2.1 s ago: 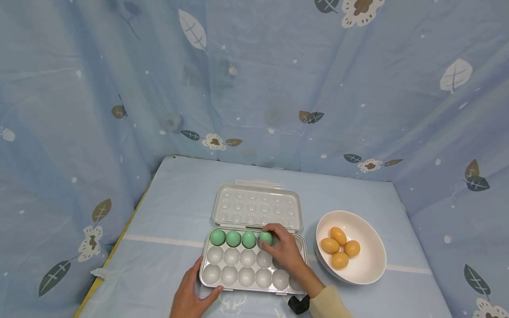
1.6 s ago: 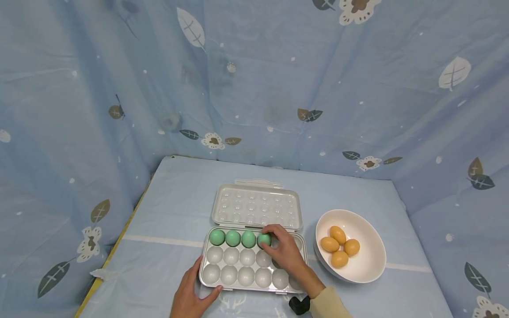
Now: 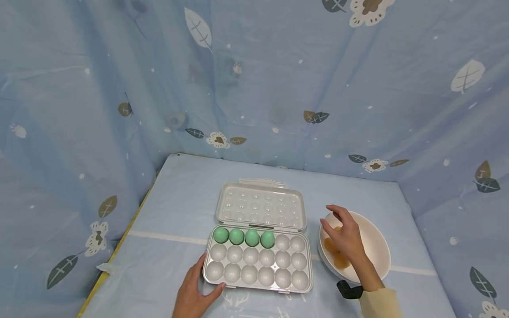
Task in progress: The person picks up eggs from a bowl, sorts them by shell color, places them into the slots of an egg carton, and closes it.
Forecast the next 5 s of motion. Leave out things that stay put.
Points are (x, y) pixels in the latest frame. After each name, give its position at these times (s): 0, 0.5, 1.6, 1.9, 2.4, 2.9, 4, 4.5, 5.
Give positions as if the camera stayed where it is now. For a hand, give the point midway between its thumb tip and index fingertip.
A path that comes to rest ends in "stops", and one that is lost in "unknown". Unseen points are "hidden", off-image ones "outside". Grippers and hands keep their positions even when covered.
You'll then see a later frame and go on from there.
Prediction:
orange egg: (341, 236) (341, 236) (342, 235) (343, 236) (341, 222) (326, 213) (275, 217) (251, 226) (229, 239)
right hand: (323, 215) (339, 223) (337, 234) (339, 234) (338, 219) (323, 211) (269, 216) (245, 226) (223, 240)

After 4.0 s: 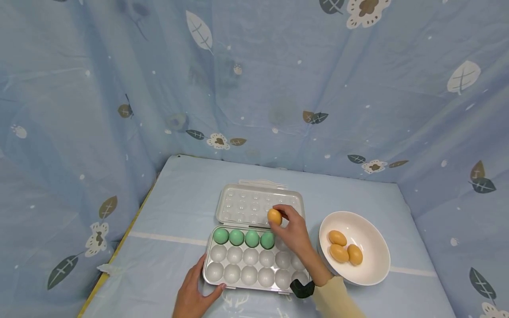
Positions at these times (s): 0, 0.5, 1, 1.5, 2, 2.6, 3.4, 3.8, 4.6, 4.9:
orange egg: (274, 217) (250, 226) (229, 240) (218, 251) stops
right hand: (269, 216) (245, 226) (223, 240) (212, 252) (211, 254) (217, 246) (255, 220) (272, 215) (310, 213) (321, 218)

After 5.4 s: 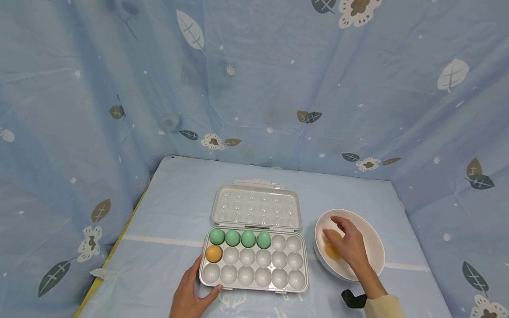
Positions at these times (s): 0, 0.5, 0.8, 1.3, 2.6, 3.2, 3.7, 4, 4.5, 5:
orange egg: (330, 236) (333, 236) (333, 236) (332, 235) (302, 212) (273, 221) (255, 228) (243, 236) (235, 248) (232, 253)
right hand: (326, 226) (329, 233) (329, 234) (328, 234) (298, 210) (268, 222) (250, 229) (238, 237) (228, 249) (226, 254)

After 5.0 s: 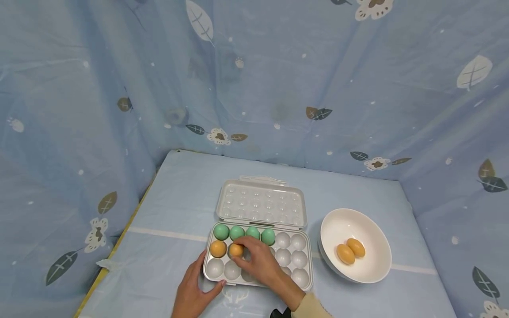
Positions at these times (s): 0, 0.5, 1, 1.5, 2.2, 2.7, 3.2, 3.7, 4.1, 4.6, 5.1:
orange egg: (356, 247) (356, 247) (356, 247) (356, 247) (356, 247) (356, 247) (356, 247) (355, 245) (356, 245) (352, 228) (335, 217)
right hand: (230, 251) (236, 246) (273, 226) (305, 217) (338, 222) (351, 231) (353, 240) (351, 244) (351, 244) (347, 224) (331, 214)

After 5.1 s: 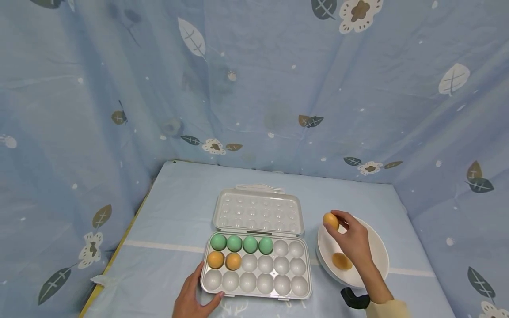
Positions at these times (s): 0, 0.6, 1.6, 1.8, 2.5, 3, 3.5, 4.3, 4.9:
orange egg: (331, 222) (303, 219) (268, 235) (263, 239) (249, 258) (248, 262) stops
right hand: (327, 219) (298, 218) (264, 235) (259, 240) (243, 259) (243, 263) (257, 254) (313, 236) (329, 244)

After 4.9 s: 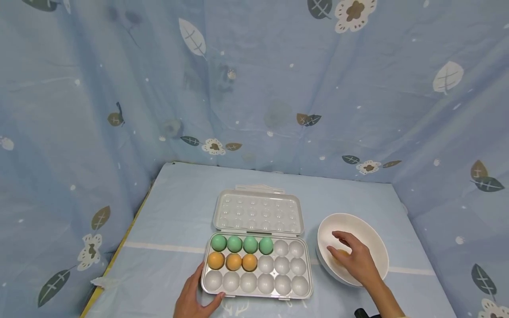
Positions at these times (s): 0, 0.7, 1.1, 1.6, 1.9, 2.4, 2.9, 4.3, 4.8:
orange egg: (341, 257) (341, 257) (341, 256) (341, 249) (343, 238) (330, 230) (308, 235) (272, 254) (269, 261)
right hand: (330, 242) (334, 253) (335, 256) (337, 248) (338, 238) (326, 231) (304, 235) (266, 257) (263, 263)

